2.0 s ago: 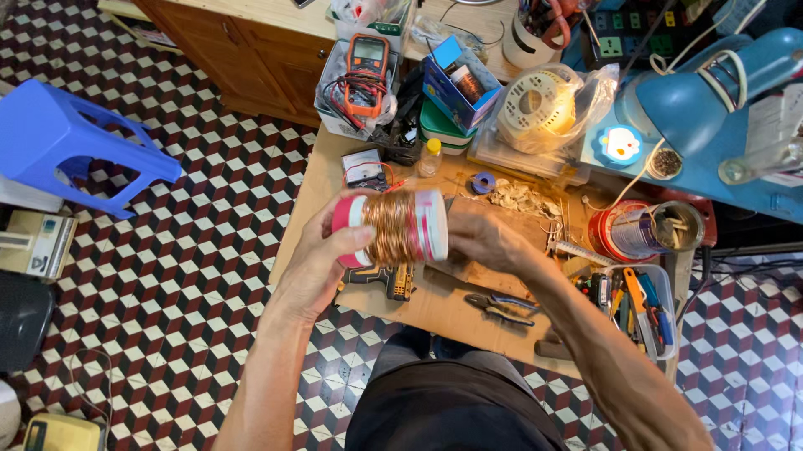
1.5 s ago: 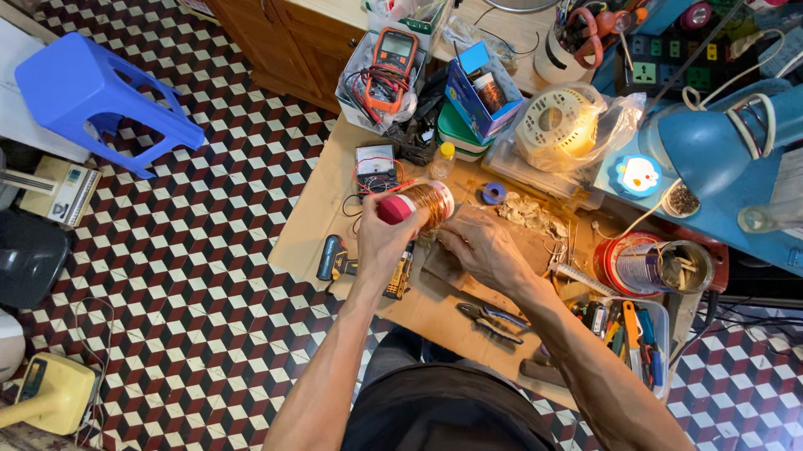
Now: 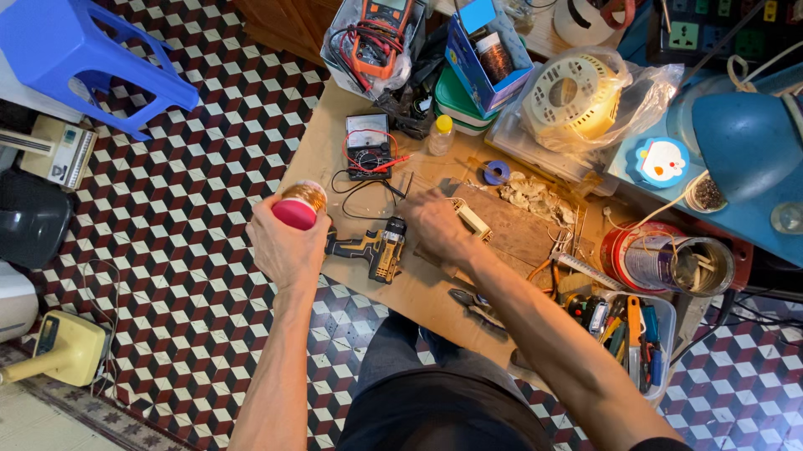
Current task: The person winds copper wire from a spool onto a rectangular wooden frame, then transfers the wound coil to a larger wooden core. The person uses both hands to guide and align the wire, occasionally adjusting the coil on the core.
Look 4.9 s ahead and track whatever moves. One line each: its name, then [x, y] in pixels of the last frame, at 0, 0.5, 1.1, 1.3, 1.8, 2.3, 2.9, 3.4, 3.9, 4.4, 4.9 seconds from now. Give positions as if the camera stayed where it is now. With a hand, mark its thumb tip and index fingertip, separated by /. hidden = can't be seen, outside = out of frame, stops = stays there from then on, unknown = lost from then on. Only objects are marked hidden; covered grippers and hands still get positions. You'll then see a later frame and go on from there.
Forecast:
copper wire spool with pink cap: [300, 205] [341, 200] [199, 246] [299, 252] [370, 217] [404, 381] [389, 381] [409, 259] [412, 285] [422, 237] [458, 231]
left hand: [326, 216]/[277, 198] [361, 207]/[316, 196] [233, 247]/[162, 255] [326, 260]/[271, 251] [370, 230]/[348, 198] [404, 403]/[404, 345] [366, 383]/[399, 331] [405, 265]/[393, 236] [408, 295]/[404, 260] [433, 250]/[411, 219] [449, 235]/[446, 209]
right hand: [395, 210]/[388, 202] [451, 276]/[452, 275] [418, 149]/[419, 140] [531, 203]/[540, 194] [496, 379]/[500, 368] [476, 316]/[477, 305] [447, 299]/[442, 287] [425, 309]/[423, 300] [390, 243]/[384, 233] [492, 224]/[491, 215] [471, 238]/[456, 233]

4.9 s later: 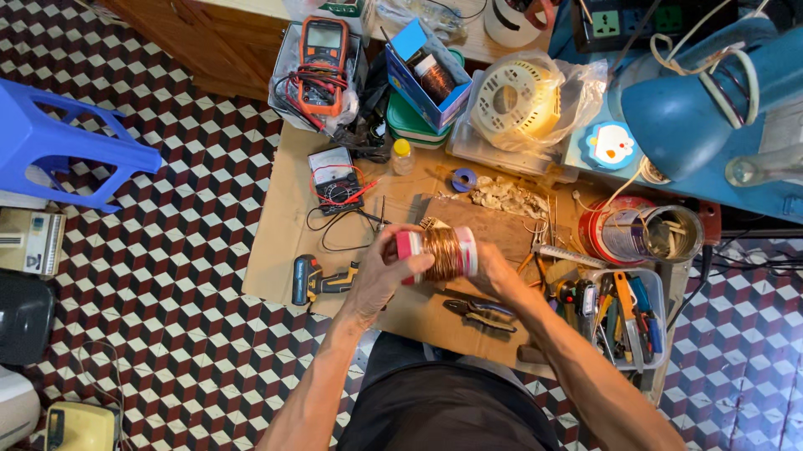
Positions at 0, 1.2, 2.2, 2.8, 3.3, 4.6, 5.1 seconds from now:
copper wire spool with pink cap: [434, 253] [378, 213] [393, 292] [386, 259] [371, 244] [276, 256] [326, 261]
left hand: [425, 260]/[419, 233] [394, 226]/[364, 198] [405, 305]/[377, 273] [381, 250]/[380, 247] [371, 225]/[369, 227] [254, 274]/[255, 239] [308, 274]/[305, 241]
right hand: [449, 254]/[434, 252] [465, 193]/[462, 192] [413, 286]/[420, 281] [404, 272]/[400, 246] [382, 259]/[376, 233] [360, 203]/[356, 196] [539, 307]/[532, 298]

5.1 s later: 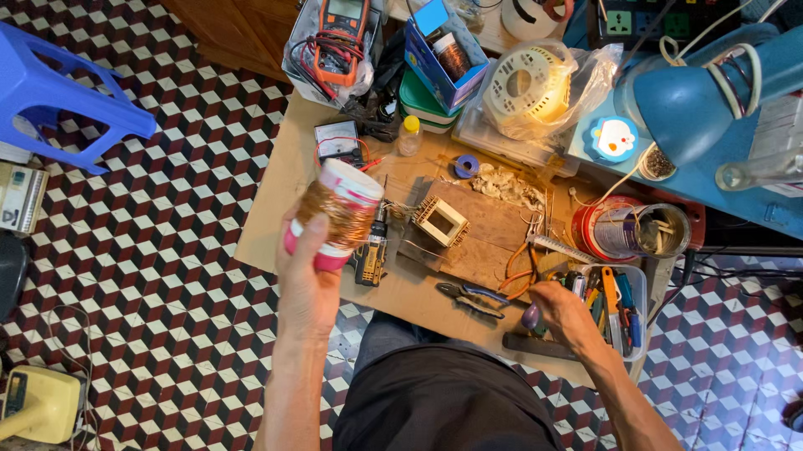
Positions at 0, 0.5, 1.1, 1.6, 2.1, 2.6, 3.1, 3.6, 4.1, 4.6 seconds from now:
copper wire spool with pink cap: [335, 214] [414, 232] [441, 333] [390, 245] [344, 233] [420, 334] [372, 253] [374, 270] [402, 224] [441, 167]
left hand: [319, 222]/[315, 195] [414, 239]/[394, 206] [429, 351]/[430, 279] [405, 255]/[374, 223] [339, 236]/[319, 209] [416, 355]/[408, 302] [368, 252]/[354, 241] [365, 259]/[373, 247] [405, 225]/[399, 206] [445, 153]/[429, 156]
right hand: [530, 293]/[524, 283] [460, 284]/[454, 281] [463, 247]/[470, 257] [441, 291]/[441, 292] [442, 299]/[451, 317] [418, 261]/[432, 275] [407, 280]/[408, 276] [392, 241]/[387, 230] [419, 188]/[427, 183] [461, 204]/[459, 201]

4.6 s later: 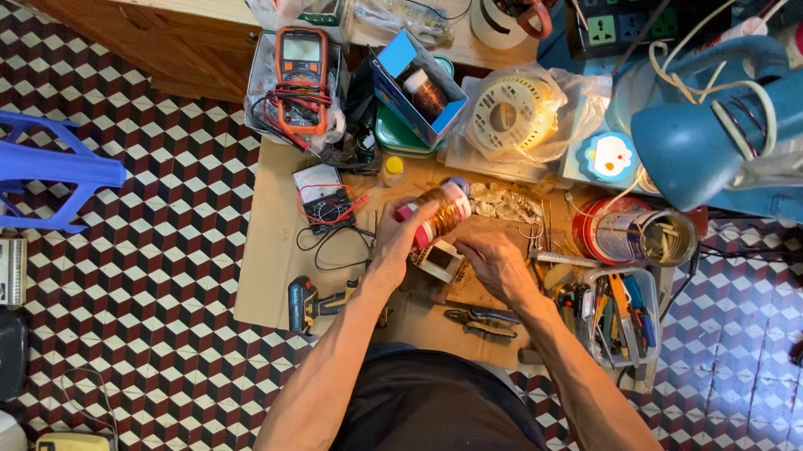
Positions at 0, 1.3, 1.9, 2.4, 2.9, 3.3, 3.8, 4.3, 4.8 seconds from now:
copper wire spool with pink cap: [433, 213] [412, 369] [405, 284] [427, 277] [453, 274] [442, 282] [447, 283] [441, 265] [435, 303]
left hand: [435, 203]/[418, 198] [399, 364]/[407, 340] [403, 282]/[413, 257] [438, 300]/[430, 256] [452, 278]/[442, 252] [453, 281]/[445, 255] [467, 274]/[459, 248] [454, 235]/[468, 227] [450, 297]/[476, 270]
right hand: [459, 248]/[457, 243] [406, 338]/[399, 326] [434, 244]/[438, 238] [454, 290]/[458, 284] [476, 286]/[472, 285] [469, 303]/[465, 301] [463, 295]/[461, 290] [477, 295]/[472, 301] [442, 288]/[437, 290]

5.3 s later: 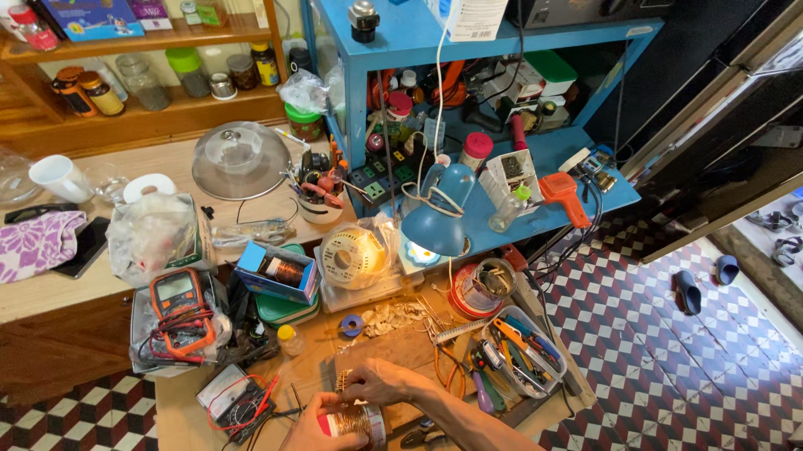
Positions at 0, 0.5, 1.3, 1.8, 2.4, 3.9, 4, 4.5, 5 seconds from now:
copper wire spool with pink cap: [351, 426] [297, 421] [325, 387] [191, 417] [325, 380] [375, 372] [384, 367] [371, 367] [364, 370]
left hand: [376, 430]/[354, 386] [314, 434]/[289, 401] [339, 403]/[317, 362] [219, 426]/[207, 394] [349, 386]/[306, 351] [373, 372]/[341, 359] [374, 375]/[358, 357] [374, 377]/[344, 365] [353, 386]/[331, 368]
right hand: [335, 397]/[346, 399] [309, 404]/[306, 395] [375, 358]/[382, 357] [303, 442]/[306, 444] [444, 282]/[437, 272] [406, 359]/[402, 371] [411, 353]/[407, 365] [409, 365]/[411, 380] [411, 372]/[411, 386]

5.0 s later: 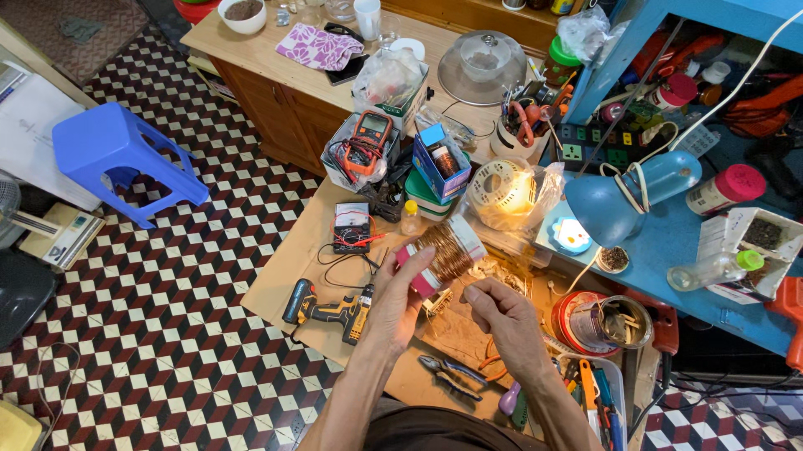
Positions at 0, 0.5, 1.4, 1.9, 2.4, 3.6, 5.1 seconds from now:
copper wire spool with pink cap: [440, 254] [386, 304] [368, 245] [390, 261] [428, 237] [425, 294] [460, 363]
left hand: [425, 252]/[421, 235] [357, 277]/[379, 269] [355, 223]/[367, 224] [398, 250]/[390, 243] [436, 214]/[426, 223] [427, 288]/[433, 280] [458, 368]/[458, 343]
right hand: [472, 292]/[463, 303] [451, 273]/[449, 282] [390, 270]/[390, 261] [414, 244]/[419, 250] [432, 268]/[431, 270] [449, 273]/[450, 271] [490, 332]/[495, 326]

